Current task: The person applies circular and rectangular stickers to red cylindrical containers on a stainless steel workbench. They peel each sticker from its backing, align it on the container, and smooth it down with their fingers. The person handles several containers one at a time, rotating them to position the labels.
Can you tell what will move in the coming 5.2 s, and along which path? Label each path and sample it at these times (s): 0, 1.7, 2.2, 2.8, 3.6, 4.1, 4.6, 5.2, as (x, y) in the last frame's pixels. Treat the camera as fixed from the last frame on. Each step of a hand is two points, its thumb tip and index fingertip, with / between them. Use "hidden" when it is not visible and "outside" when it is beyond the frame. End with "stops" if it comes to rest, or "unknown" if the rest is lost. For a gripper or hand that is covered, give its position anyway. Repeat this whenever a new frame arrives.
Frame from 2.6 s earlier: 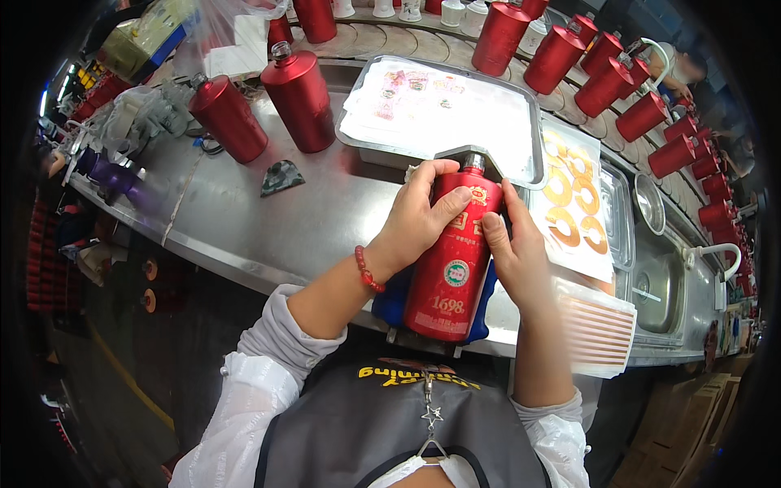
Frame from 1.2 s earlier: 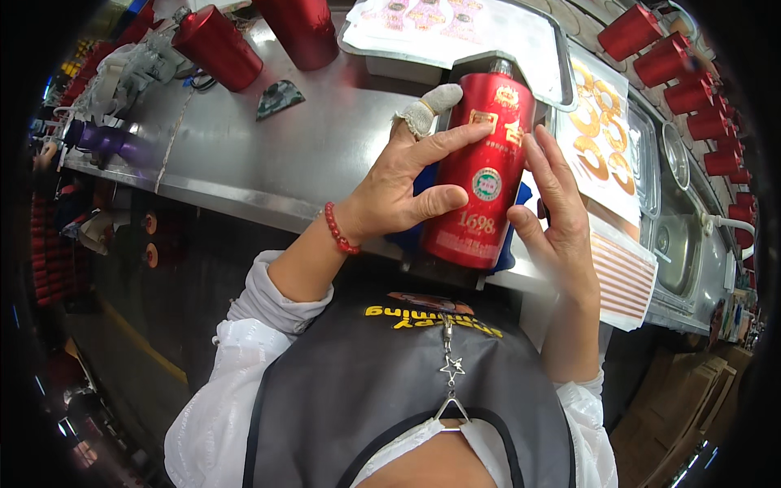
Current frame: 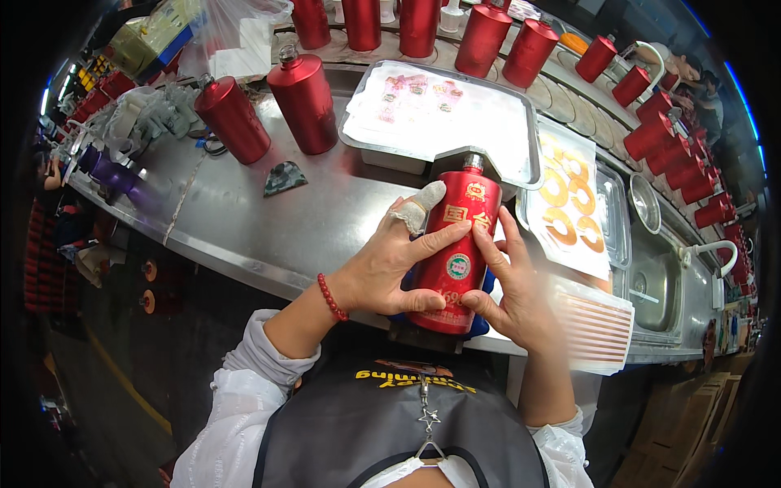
mottled gray-green scraper: (284, 178) (420, 205) (411, 280) (388, 257) (380, 248) stops
dark green scraper: hidden (498, 237) (479, 295) (470, 294) hidden hidden hidden (495, 277)
right hand: (459, 297)/(474, 230) (495, 221)/(501, 213) (487, 280)/(493, 265) (482, 306)/(479, 297) (489, 303)/(470, 280) (489, 296)/(475, 281) (467, 279)/(482, 267) (467, 290)/(483, 267)

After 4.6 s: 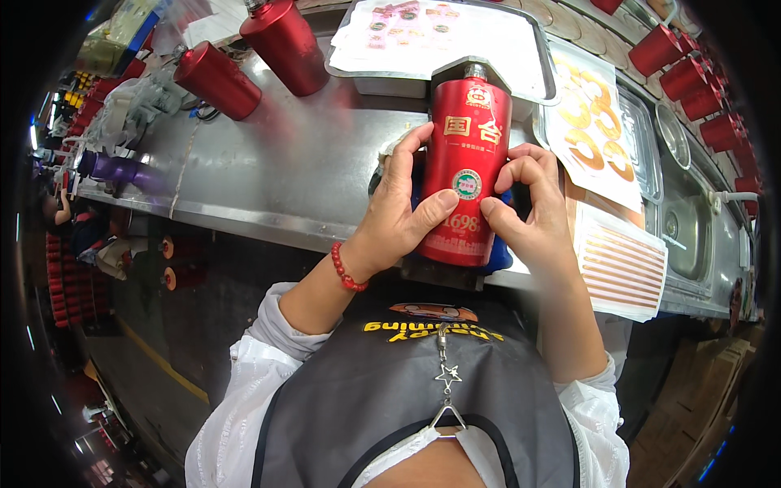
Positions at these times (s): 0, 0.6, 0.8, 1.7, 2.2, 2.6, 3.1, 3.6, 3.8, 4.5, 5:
red bottle with gold lettering: (466, 170) (466, 171) (466, 172) (466, 171) (465, 171) (464, 159) (467, 167) (470, 175) (482, 159) (453, 167) (456, 166)
dark green scraper: hidden (521, 204) (521, 205) (525, 220) (509, 74) (426, 239) (500, 237) (511, 238) (562, 246) hidden hidden
gold sticker strip: hidden hidden hidden hidden hidden hidden hidden hidden hidden (614, 299) (596, 294)
left hand: (456, 196)/(427, 129) (457, 197)/(427, 128) (457, 198)/(427, 129) (487, 163)/(509, 112) (454, 266)/(433, 179) (456, 259)/(423, 166) (460, 266)/(455, 208) (461, 239)/(489, 164) (486, 288)/(507, 224) (446, 249)/(412, 166) (444, 252)/(409, 167)
right hand: (488, 206)/(505, 192) (490, 219)/(506, 192) (490, 222)/(506, 194) (528, 204)/(541, 191) (490, 105)/(491, 85) (459, 203)/(445, 183) (488, 230)/(497, 214) (510, 224)/(508, 218) (563, 243)/(568, 227) (597, 305)/(603, 292) (596, 302)/(600, 298)

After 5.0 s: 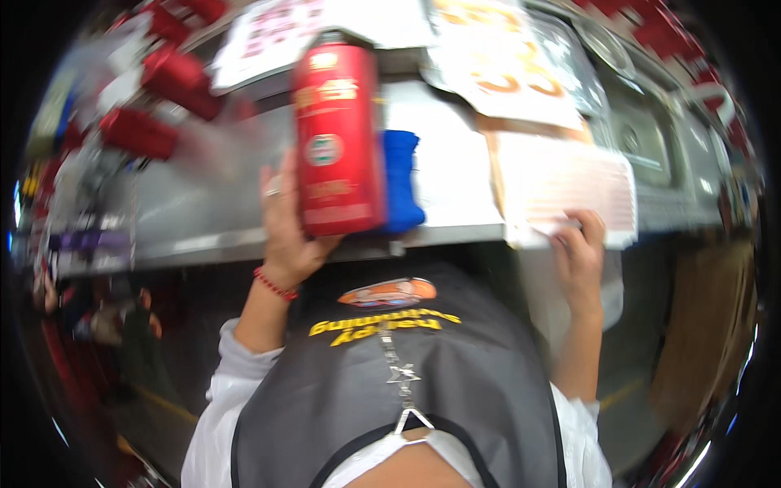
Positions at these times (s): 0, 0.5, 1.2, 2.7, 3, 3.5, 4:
gold sticker strip: (555, 232) (497, 229) (355, 226) stops
left hand: (350, 229)/(289, 156) (381, 268)/(345, 178) (326, 222)/(313, 226) stops
right hand: (558, 240)/(561, 235) (440, 230)/(442, 221) (379, 221)/(398, 217) (371, 222)/(397, 216) stops

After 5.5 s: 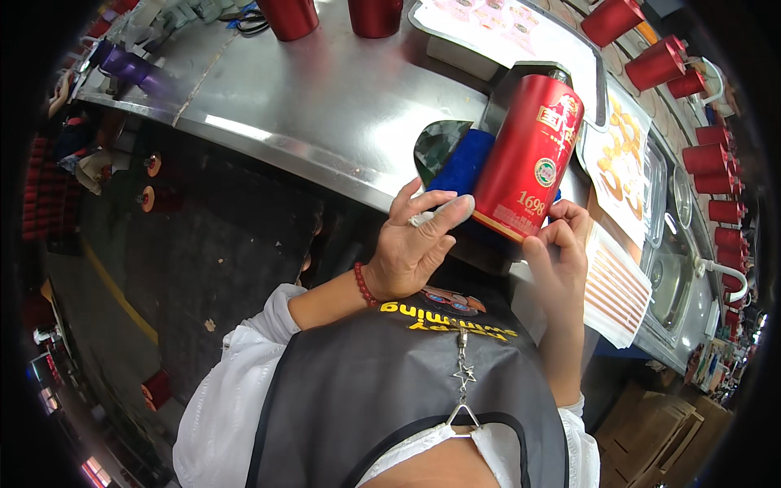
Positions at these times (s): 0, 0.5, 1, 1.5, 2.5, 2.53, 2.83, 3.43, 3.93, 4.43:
dark green scraper: hidden hidden hidden hidden (586, 271) (584, 271) (571, 264) (570, 263) (569, 261) (564, 260)
gold sticker strip: (498, 227) (522, 242) (515, 239) (522, 243) (526, 247) (526, 246) (514, 240) (512, 237) (537, 250) (518, 240)
left hand: (451, 239)/(470, 206) (481, 249)/(508, 253) (478, 254)/(501, 258) (480, 252)/(505, 258) (494, 222)/(499, 169) (494, 223)/(496, 169) (467, 240)/(486, 228) (479, 230)/(508, 216) (499, 239)/(529, 242) (472, 247)/(484, 256)
right hand: (519, 239)/(537, 248) (539, 230)/(528, 244) (526, 244)/(531, 245) (534, 253)/(542, 255) (558, 271)/(569, 275) (558, 270)/(569, 274) (548, 258)/(555, 266) (546, 260)/(555, 267) (547, 256)/(553, 264) (541, 252)/(549, 261)

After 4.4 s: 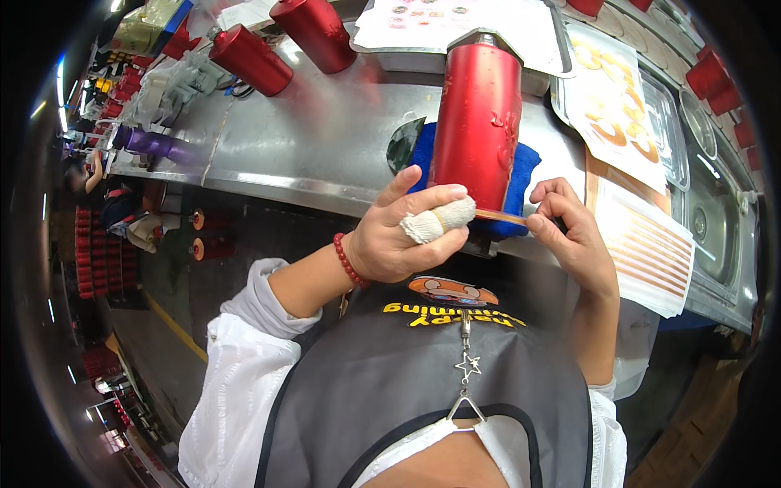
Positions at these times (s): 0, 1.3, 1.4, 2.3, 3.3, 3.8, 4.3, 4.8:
dark green scraper: (559, 226) (547, 222) (549, 222) (540, 220) hidden hidden hidden (556, 220)
gold sticker strip: (495, 216) (483, 212) (488, 214) hidden (480, 212) (478, 211) (469, 209) (484, 215)
left hand: (447, 233)/(457, 239) (439, 222)/(452, 216) (437, 228)/(452, 230) (466, 234)/(484, 238) (461, 196)/(451, 134) (458, 197)/(450, 140) (444, 201)/(445, 153) (349, 202)/(332, 180)
right hand: (527, 224)/(544, 232) (514, 221)/(529, 222) (516, 221)/(531, 223) (508, 216)/(521, 219) (493, 226)/(509, 222) (499, 230)/(508, 213) (501, 247)/(490, 230) (522, 236)/(523, 220)

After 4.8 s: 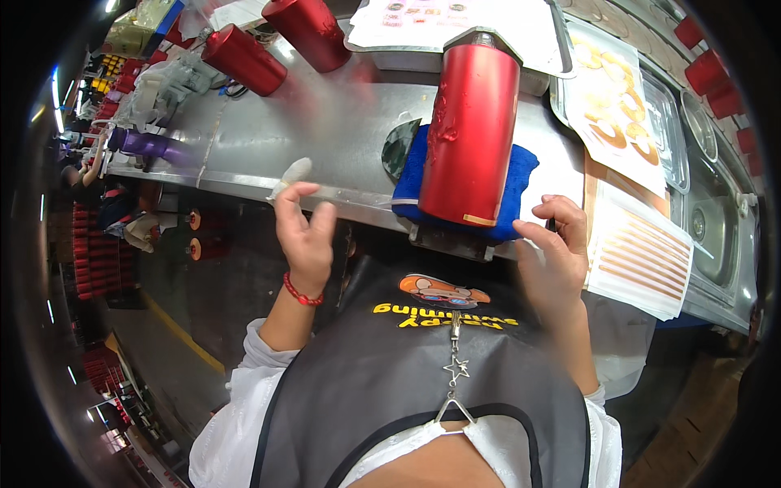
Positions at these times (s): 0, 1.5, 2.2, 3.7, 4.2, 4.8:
red bottle with gold lettering: (470, 134) (454, 135) (472, 133) stops
dark green scraper: (552, 226) (674, 373) hidden hidden hidden hidden
gold sticker strip: (478, 221) (670, 344) hidden hidden hidden hidden
gold sticker strip: hidden (652, 230) (652, 230) (652, 230) (624, 215) (632, 186)
left hand: (342, 209)/(324, 187) (426, 222)/(389, 149) (501, 275)/(501, 231) (605, 198)/(607, 186) (607, 199)/(616, 186) (608, 206)/(623, 184)
right hand: (517, 241)/(519, 226) (698, 379)/(678, 371) (668, 344)/(672, 343) (714, 320)/(719, 311) (627, 221)/(630, 203) (653, 203)/(655, 204)

